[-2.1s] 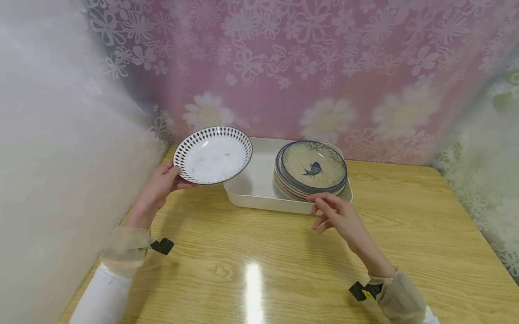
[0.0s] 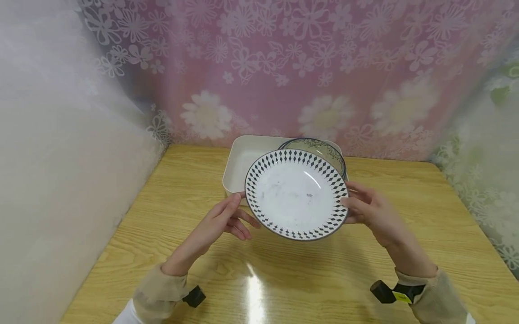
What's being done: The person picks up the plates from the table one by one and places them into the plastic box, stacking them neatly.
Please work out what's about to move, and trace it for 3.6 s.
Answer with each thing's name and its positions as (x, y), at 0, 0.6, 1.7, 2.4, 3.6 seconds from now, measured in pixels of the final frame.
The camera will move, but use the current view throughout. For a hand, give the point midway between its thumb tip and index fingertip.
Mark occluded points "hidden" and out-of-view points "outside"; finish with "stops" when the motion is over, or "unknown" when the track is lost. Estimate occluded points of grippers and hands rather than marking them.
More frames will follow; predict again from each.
white plate with black diamond rim: (297, 195) (319, 150) (319, 159) stops
left hand: (253, 196) (256, 205) (255, 216) (256, 217) unknown
right hand: (346, 190) (362, 155) (357, 162) (355, 163) unknown

